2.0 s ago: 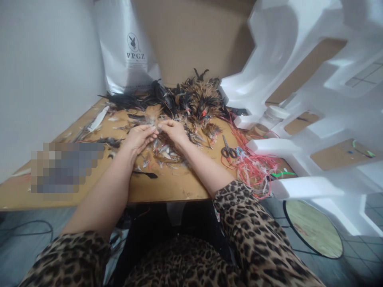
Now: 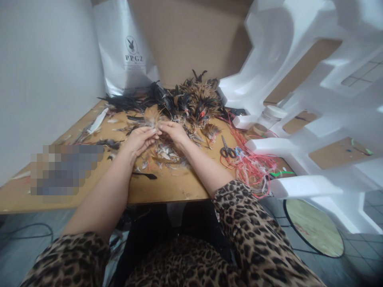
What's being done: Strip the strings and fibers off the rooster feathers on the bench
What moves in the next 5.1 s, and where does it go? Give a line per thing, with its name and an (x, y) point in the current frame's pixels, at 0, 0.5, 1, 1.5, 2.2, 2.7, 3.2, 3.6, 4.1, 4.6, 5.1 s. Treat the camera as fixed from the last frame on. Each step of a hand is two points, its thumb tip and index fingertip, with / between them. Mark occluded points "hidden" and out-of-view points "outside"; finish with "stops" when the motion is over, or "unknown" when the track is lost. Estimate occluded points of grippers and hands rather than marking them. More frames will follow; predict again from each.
fan-shaped bunch of tan feathers: (153, 117) (153, 118) (156, 119) (156, 119) (147, 116) (145, 115) (154, 120) (156, 120) (158, 120) (145, 117) (145, 116)
right hand: (158, 126)/(161, 129) (158, 126)/(159, 128) (157, 127)/(161, 131) (157, 128)/(162, 132) (160, 142)/(164, 143) (161, 136)/(163, 140) (160, 125)/(165, 129) (158, 127)/(162, 130) (159, 128)/(163, 131) (171, 126)/(171, 127) (171, 131)/(170, 127)

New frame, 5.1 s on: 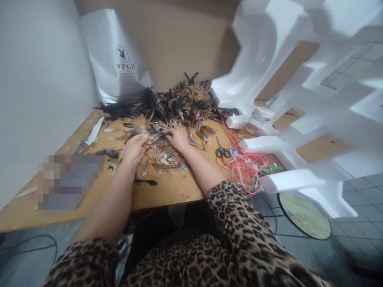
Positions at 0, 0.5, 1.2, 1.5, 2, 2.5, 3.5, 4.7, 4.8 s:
fan-shaped bunch of tan feathers: (141, 125) (137, 125) (144, 125) (151, 127) (154, 129) (158, 129) (160, 131) (133, 122) (134, 123)
left hand: (149, 136)/(149, 137) (147, 135)/(146, 135) (152, 136)/(151, 137) (158, 140)/(157, 140) (158, 141)/(158, 141) (160, 143)/(161, 144) (162, 144)/(163, 146) (144, 132)/(145, 133) (144, 133)/(145, 133)
right hand: (168, 136)/(166, 132) (168, 132)/(165, 131) (165, 132)/(165, 134) (158, 136)/(161, 140) (160, 136)/(164, 141) (160, 138)/(163, 142) (159, 138)/(166, 143) (153, 151)/(153, 152) (152, 158)/(151, 159)

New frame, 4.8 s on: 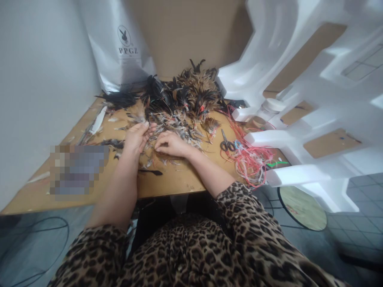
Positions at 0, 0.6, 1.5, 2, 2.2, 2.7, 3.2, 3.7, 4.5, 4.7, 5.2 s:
fan-shaped bunch of tan feathers: (138, 112) (139, 112) (157, 121) (156, 120) (156, 120) (158, 121) (162, 123) (168, 128) (178, 128) (167, 120) (170, 128)
left hand: (149, 123)/(150, 124) (150, 123)/(151, 125) (161, 133)/(162, 134) (160, 133)/(160, 133) (161, 134)/(160, 134) (161, 134)/(162, 134) (164, 133)/(162, 134) (166, 140)/(166, 143) (172, 140)/(170, 142) (166, 132)/(165, 132) (167, 139)/(168, 142)
right hand: (157, 149)/(156, 150) (157, 155)/(158, 157) (166, 140)/(166, 140) (165, 134)/(167, 137) (166, 134)/(166, 135) (169, 131)/(168, 133) (169, 132)/(168, 133) (164, 136)/(166, 138) (173, 134)/(174, 135) (169, 133)/(170, 134) (167, 135)/(167, 138)

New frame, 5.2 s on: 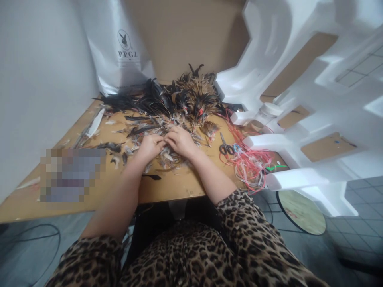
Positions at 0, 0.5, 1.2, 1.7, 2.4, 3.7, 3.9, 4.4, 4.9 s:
fan-shaped bunch of tan feathers: (169, 131) (173, 124) (176, 141) (173, 126) (175, 126) (172, 130) (171, 129) stops
left hand: (166, 142)/(167, 145) (167, 137)/(166, 137) (170, 150)/(170, 150) (169, 143)/(168, 142) (166, 138)/(165, 142) (170, 141)/(169, 138) (171, 143)/(169, 141) (167, 139)/(164, 140) (167, 140)/(164, 140)
right hand: (166, 138)/(166, 141) (170, 134)/(171, 136) (168, 141)/(170, 141) (167, 137)/(171, 138) (169, 136)/(173, 137) (168, 134)/(173, 139) (166, 136)/(169, 139) (169, 137)/(168, 134) (168, 136)/(167, 136)

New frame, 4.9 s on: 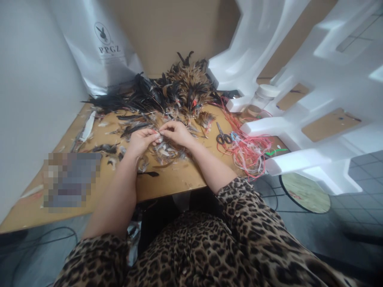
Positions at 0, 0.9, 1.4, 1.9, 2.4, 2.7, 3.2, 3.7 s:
right hand: (161, 132)/(160, 132) (162, 134)/(157, 134) (162, 135)/(160, 137) (162, 135)/(159, 134) (164, 133)/(163, 133) (168, 128)/(168, 128) (164, 128)/(163, 128) (161, 126)/(165, 129)

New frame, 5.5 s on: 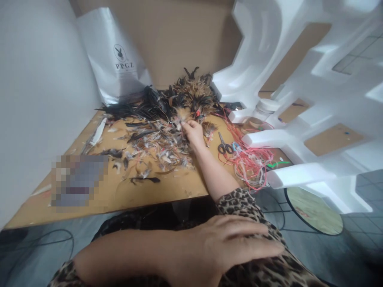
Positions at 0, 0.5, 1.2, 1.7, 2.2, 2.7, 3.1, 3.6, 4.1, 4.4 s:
fan-shaped bunch of tan feathers: (180, 114) (220, 121) (208, 126) (209, 130) stops
small grey-brown feather: hidden hidden hidden (129, 147) (136, 146) (158, 147) (166, 146) (156, 145) stops
right hand: (182, 122)/(186, 129) (220, 126)/(222, 130) (206, 124)/(205, 120) (169, 144)/(169, 147) (175, 142)/(173, 145) (170, 141)/(167, 132) (169, 144)/(166, 146) (173, 155)/(171, 155) (179, 162)/(178, 163) (178, 155)/(178, 156)

